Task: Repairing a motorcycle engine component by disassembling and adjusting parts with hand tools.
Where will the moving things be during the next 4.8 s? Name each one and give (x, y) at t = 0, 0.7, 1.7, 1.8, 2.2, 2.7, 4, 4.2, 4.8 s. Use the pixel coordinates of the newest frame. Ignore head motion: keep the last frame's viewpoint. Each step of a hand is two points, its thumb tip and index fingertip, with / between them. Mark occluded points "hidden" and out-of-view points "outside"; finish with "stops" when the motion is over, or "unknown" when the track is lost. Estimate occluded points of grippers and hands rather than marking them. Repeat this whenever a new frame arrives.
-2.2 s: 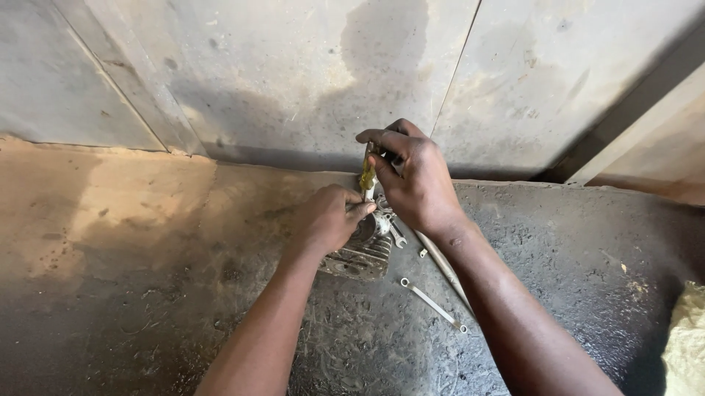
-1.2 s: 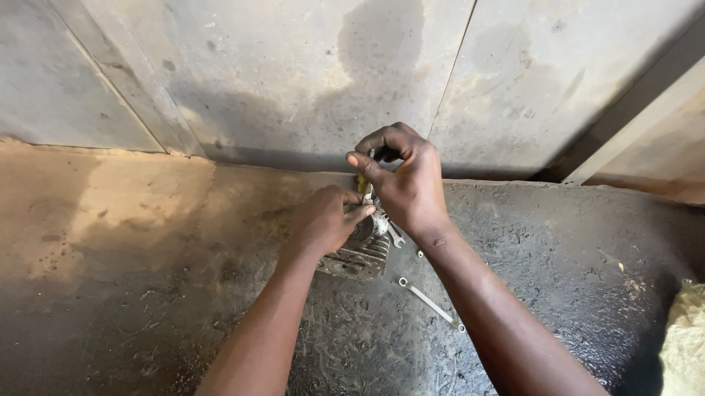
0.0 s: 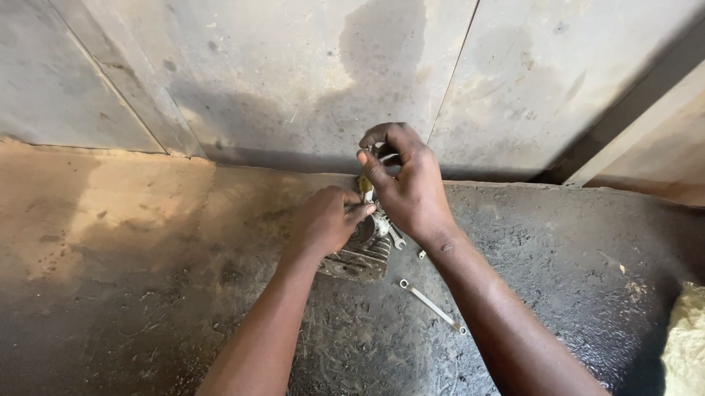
right hand: (363, 153)/(362, 145) (358, 152)/(355, 134) (378, 153)/(365, 113) (375, 154)/(362, 122) (367, 152)/(372, 118) (381, 152)/(359, 138) (374, 157)/(350, 142) (379, 157)/(351, 146) (380, 149)/(354, 137)

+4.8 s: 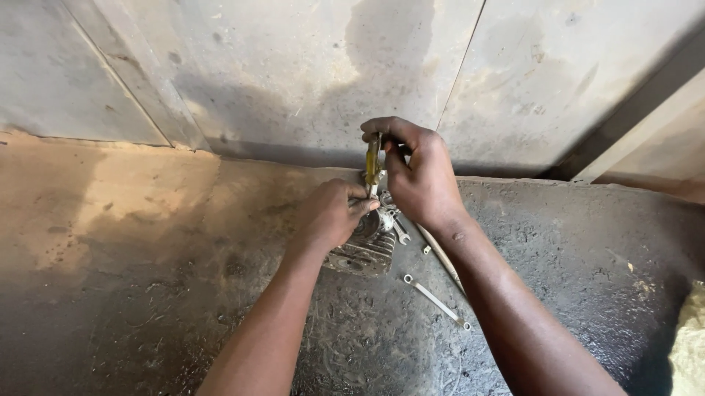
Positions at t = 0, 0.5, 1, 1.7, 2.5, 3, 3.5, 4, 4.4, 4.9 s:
right hand: (385, 143)/(359, 131) (368, 146)/(357, 124) (374, 143)/(368, 110) (377, 140)/(363, 125) (371, 144)/(361, 109) (369, 143)/(362, 124) (366, 143)/(366, 117) (370, 152)/(349, 131) (366, 141)/(374, 124) (365, 159)/(365, 126)

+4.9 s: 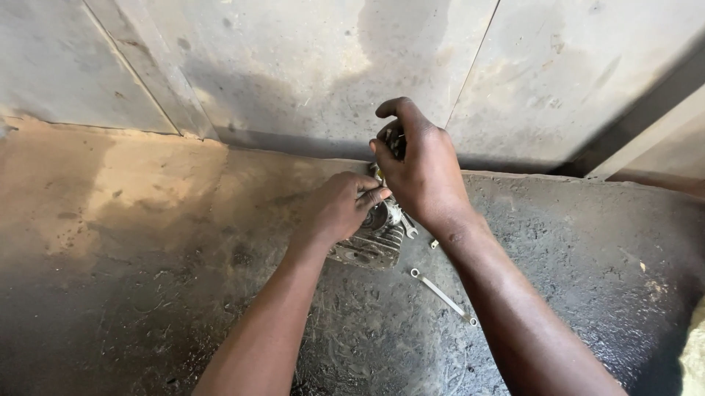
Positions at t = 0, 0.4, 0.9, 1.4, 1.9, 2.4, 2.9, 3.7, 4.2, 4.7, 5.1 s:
right hand: (377, 150)/(378, 116) (377, 140)/(381, 125) (391, 136)/(386, 108) (388, 137)/(372, 106) (396, 135)/(377, 123) (390, 130)/(390, 113) (394, 131)/(394, 121) (387, 146)/(374, 130) (382, 137)/(376, 110) (390, 141)/(382, 112) (390, 142)/(380, 116)

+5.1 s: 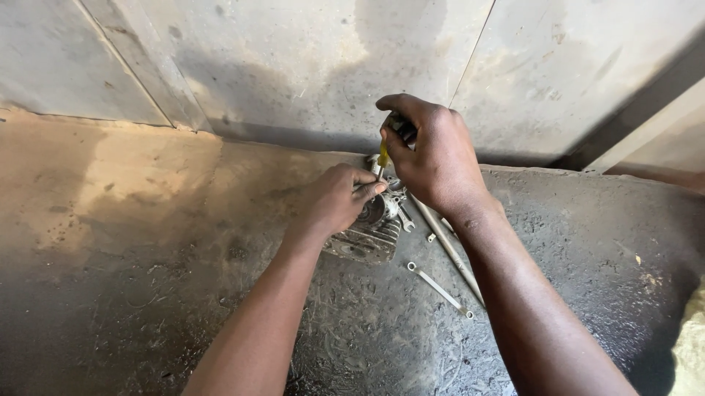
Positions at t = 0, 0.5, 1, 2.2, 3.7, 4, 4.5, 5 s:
left hand: (386, 185)/(390, 185) (383, 183)/(387, 185) (382, 187)/(385, 190) (382, 187)/(380, 190) (380, 186)/(376, 187) (384, 188)/(377, 190) (385, 186)/(384, 197) (385, 200)/(384, 191)
right hand: (387, 133)/(377, 106) (383, 129)/(385, 102) (389, 127)/(382, 97) (386, 130)/(372, 111) (392, 130)/(374, 100) (377, 135)/(361, 109) (384, 135)/(378, 103) (387, 136)/(386, 97)

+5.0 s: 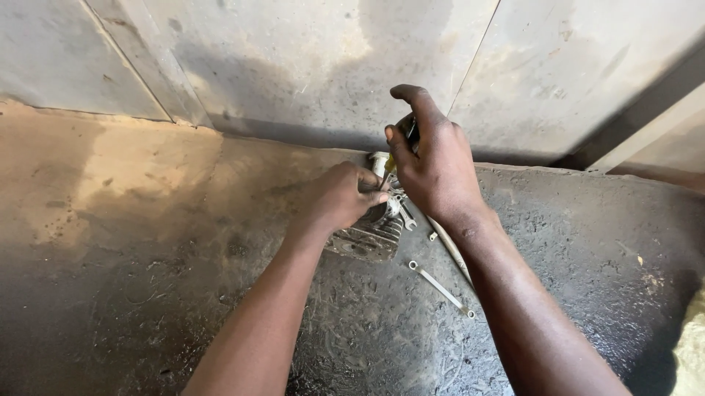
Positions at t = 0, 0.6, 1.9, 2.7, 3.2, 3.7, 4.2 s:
yellow-handled screwdriver: (391, 163) (434, 184) (436, 192) (434, 190) (436, 191) hidden hidden
left hand: (388, 199)/(386, 190) (374, 195)/(381, 195) (377, 212)/(371, 207) (327, 167)/(339, 170) (359, 163)/(370, 169) (360, 204)/(362, 202) (354, 195)/(358, 200)
right hand: (392, 134)/(392, 94) (428, 153)/(435, 153) (453, 145)/(435, 185) (453, 148)/(437, 187) (456, 145)/(437, 186) (455, 147)/(434, 186) (466, 149)/(440, 190)

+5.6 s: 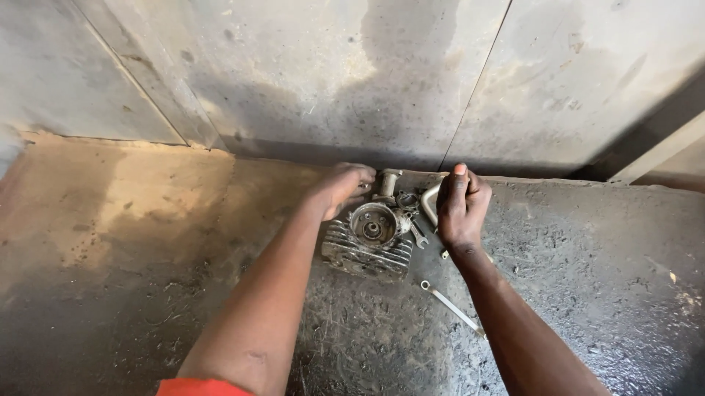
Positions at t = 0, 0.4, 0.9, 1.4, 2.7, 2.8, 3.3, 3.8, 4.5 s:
yellow-handled screwdriver: hidden hidden (452, 210) (428, 198) hidden hidden (389, 212) (398, 211) (410, 213)
finned engine cylinder head: (370, 236) (369, 238) (373, 248) (368, 262) (366, 263) (366, 262) (358, 269) (363, 264) (361, 260)
left hand: (371, 177)/(374, 173) (377, 194)/(384, 188) (359, 241)/(378, 212) (353, 247)/(382, 215) (355, 242)/(377, 213) (354, 242)/(375, 213) (347, 249)/(375, 219) (350, 248)/(372, 216) (350, 244)/(368, 212)
right hand: (463, 166)/(444, 205) (466, 165)/(446, 204) (483, 170)/(459, 206) (500, 122)/(453, 166) (385, 147)/(375, 198) (382, 145)/(373, 196) (385, 138)/(381, 192) (423, 141)/(399, 188) (407, 169)/(398, 213)

